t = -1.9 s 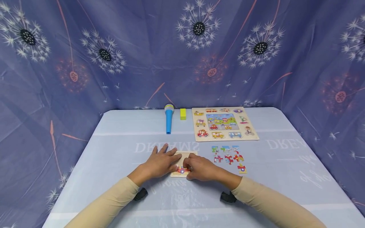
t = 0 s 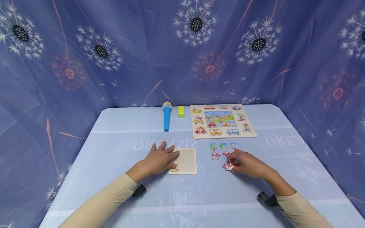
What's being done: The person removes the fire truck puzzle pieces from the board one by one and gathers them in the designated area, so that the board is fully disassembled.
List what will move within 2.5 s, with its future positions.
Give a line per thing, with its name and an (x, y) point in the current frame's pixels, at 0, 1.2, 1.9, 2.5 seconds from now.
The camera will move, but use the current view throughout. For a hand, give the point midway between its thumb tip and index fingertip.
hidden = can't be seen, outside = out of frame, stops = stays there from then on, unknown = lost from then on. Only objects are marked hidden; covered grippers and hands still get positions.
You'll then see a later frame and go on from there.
right hand: (232, 169) (175, 171) stops

